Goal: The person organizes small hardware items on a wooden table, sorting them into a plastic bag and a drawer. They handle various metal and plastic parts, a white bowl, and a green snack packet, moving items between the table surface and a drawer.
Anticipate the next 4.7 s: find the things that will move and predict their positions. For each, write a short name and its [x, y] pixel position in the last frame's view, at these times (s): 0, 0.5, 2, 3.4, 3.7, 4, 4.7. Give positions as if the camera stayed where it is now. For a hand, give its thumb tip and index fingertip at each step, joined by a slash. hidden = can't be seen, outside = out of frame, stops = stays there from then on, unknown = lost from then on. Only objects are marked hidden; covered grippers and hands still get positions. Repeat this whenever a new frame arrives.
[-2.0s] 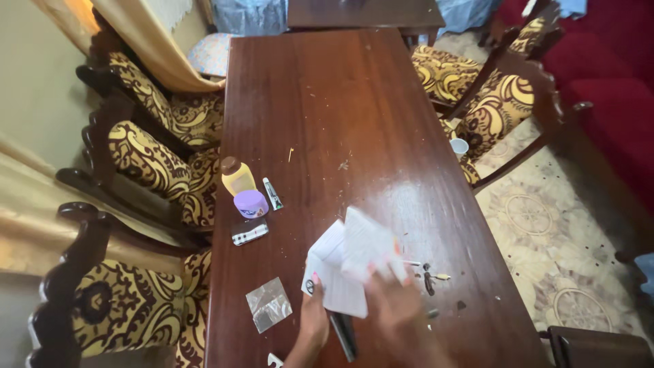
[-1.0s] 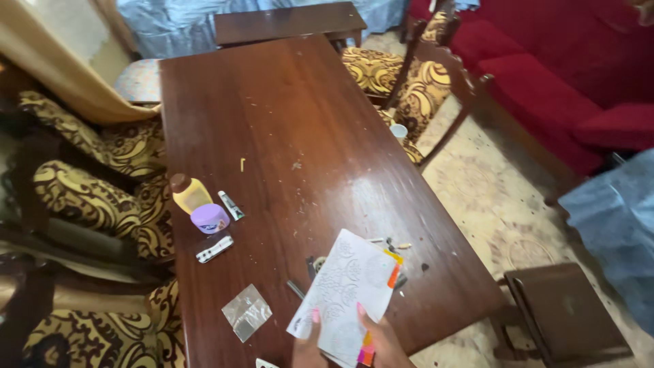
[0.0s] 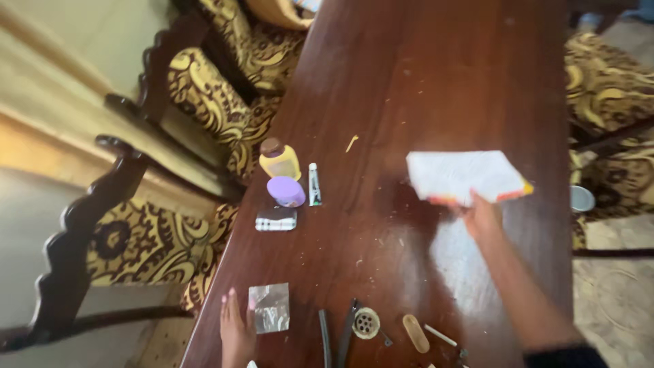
white patterned papers with colored edges: [465, 177] [456, 122] stops
round metal drain strainer: [366, 323] [366, 323] hidden hidden hidden outside outside
gray rubber tube: [325, 338] [325, 338] [325, 338] [311, 342] outside outside outside
left hand: [252, 304]/[234, 291] [258, 308]/[228, 295] [351, 360]/[355, 338] [265, 336]/[274, 339] outside/[305, 350] outside outside
right hand: [472, 189]/[471, 179] [477, 153]/[472, 150] outside/[355, 356] outside outside outside outside

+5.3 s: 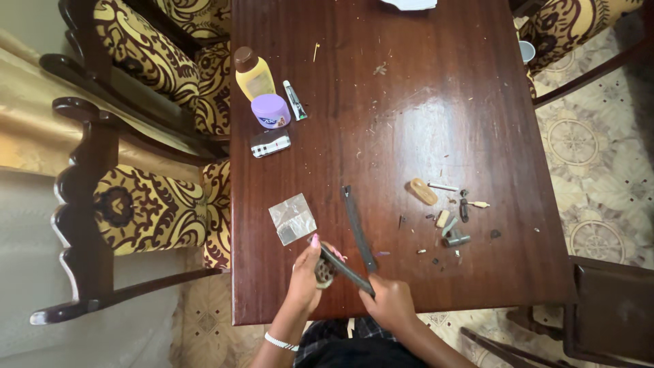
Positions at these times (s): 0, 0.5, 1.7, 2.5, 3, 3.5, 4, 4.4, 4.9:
round metal drain strainer: [324, 272] hidden hidden hidden hidden hidden outside outside hidden
gray rubber tube: [347, 270] [366, 211] [365, 204] stops
small clear plastic bag: [292, 219] [292, 219] [335, 232] [344, 243] [358, 334] outside outside outside outside
left hand: [314, 240]/[332, 251] [298, 239]/[304, 242] [321, 242]/[323, 242] [342, 246]/[344, 236] [353, 320]/[356, 320] outside outside outside outside
right hand: [361, 289]/[372, 290] [367, 232]/[377, 232] [347, 233]/[341, 223] [346, 251]/[342, 239] [361, 340]/[359, 329] outside outside outside outside

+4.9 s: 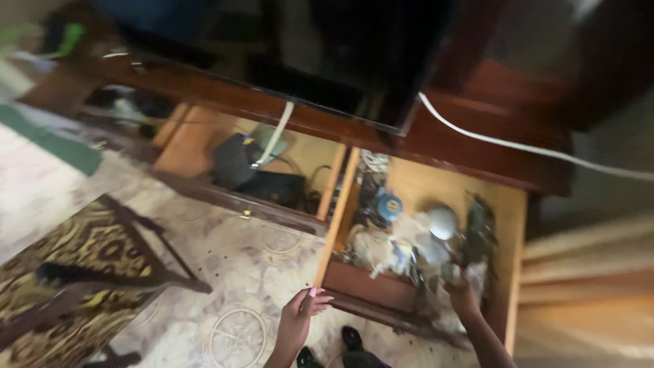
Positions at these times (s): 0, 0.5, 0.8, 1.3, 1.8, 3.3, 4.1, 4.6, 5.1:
small clear plastic bag: [452, 276] [432, 268] hidden hidden hidden hidden hidden hidden hidden
green-edged snack packet: [59, 43] [59, 43] [59, 43] [59, 43] [59, 43] [89, 121] [4, 205] outside outside
black oblong device: hidden hidden hidden hidden hidden outside [47, 31] hidden hidden
left hand: [311, 293]/[321, 293] [307, 295]/[317, 296] [289, 305]/[298, 303] outside outside [2, 81]/[22, 82] outside outside outside
right hand: [435, 277]/[455, 262] [424, 266]/[439, 257] [406, 227]/[416, 214] [228, 323]/[221, 316] [160, 285]/[160, 280] [12, 97]/[7, 85] [65, 52]/[49, 26] outside outside

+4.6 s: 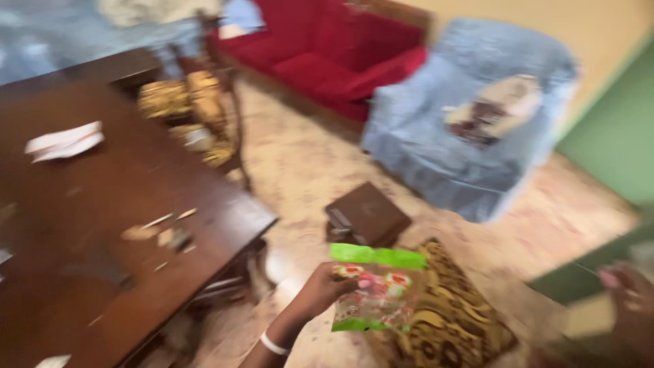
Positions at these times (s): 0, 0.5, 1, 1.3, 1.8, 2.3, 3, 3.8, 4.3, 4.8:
green-edged snack packet: [375, 288] [210, 309] [153, 292] [140, 285] [115, 297] [97, 310] [102, 304] [116, 346] [123, 321] [133, 310]
thin white stick: [157, 221] [157, 221] [157, 221] [157, 221] [157, 221] [157, 221] [157, 221] [157, 221] [157, 221] [141, 229]
left hand: [365, 282]/[369, 280] [150, 318]/[132, 308] [100, 299]/[115, 294] [71, 284]/[67, 278] [44, 289]/[40, 278] [88, 281]/[65, 269] [7, 327]/[38, 333] outside [61, 300]/[61, 301] [76, 285]/[62, 290]
right hand: [462, 295]/[465, 271] [191, 304]/[201, 298] [111, 304]/[123, 300] [109, 264]/[122, 257] [82, 271]/[68, 266] [113, 272]/[100, 285] [51, 250]/[12, 299] [81, 311]/[77, 305] [87, 303]/[73, 305] [157, 237]/[153, 227]

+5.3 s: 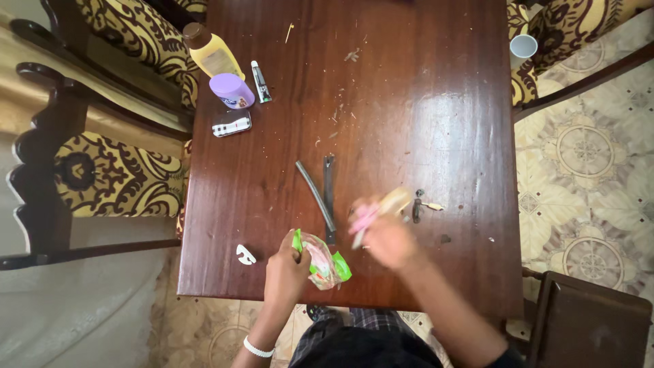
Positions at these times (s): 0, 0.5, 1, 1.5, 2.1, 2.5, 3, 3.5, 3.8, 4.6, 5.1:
green-edged snack packet: [322, 261] [319, 274] [319, 255] [320, 256] [326, 256] [328, 259] [330, 260] [329, 261] [331, 262] [333, 258] [324, 256]
tan oval piece: [393, 201] [322, 245] [309, 246] [311, 243] [317, 245] [320, 247] [320, 248] [322, 249] hidden hidden hidden
small black looped part: [417, 208] [417, 208] [417, 208] [417, 208] [419, 206] [443, 211] [446, 205] [428, 197] [415, 191] [332, 251] [322, 247]
small cream pointed piece: [433, 206] [433, 206] [433, 206] [433, 206] [434, 210] [434, 213] [395, 202] [404, 203] [411, 204] hidden hidden
left hand: [306, 250]/[293, 230] [298, 252]/[291, 234] [294, 248]/[289, 230] [299, 249]/[292, 231] [305, 247]/[300, 229] [307, 249]/[302, 231] [309, 250]/[305, 233] [309, 251]/[305, 233] [310, 252]/[307, 234] [313, 249]/[310, 232] [302, 250]/[297, 233]
right hand: [373, 226]/[377, 218] [318, 262]/[319, 239] [366, 228]/[363, 225] [389, 206]/[389, 202] [417, 216]/[430, 205] [443, 202]/[438, 199] [430, 208]/[432, 209] [398, 204]/[393, 195] [418, 193]/[411, 192] [378, 216]/[381, 210] [417, 189]/[412, 189]

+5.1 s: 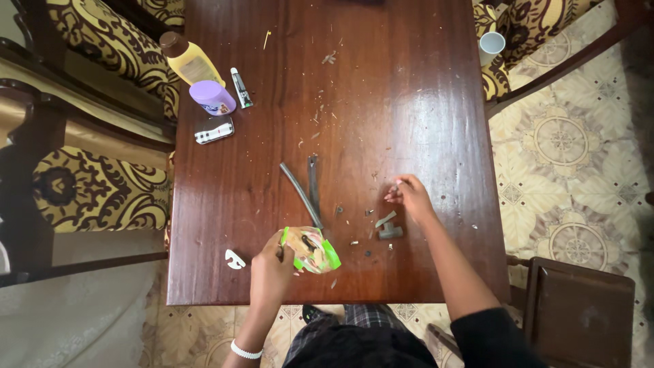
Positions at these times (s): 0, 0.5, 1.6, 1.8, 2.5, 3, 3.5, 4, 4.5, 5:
small dark flat scrap: [429, 229] [429, 229] [429, 229] [429, 229] [429, 229] [429, 229] [426, 241] [422, 253] hidden hidden
right hand: [400, 182]/[395, 182] [366, 209]/[374, 210] [375, 215]/[378, 214] [376, 214]/[380, 225] [347, 246]/[360, 240] [333, 232]/[326, 243] [404, 216]/[417, 213] [423, 239]/[416, 244] [359, 251]/[374, 258] [405, 235]/[406, 255]

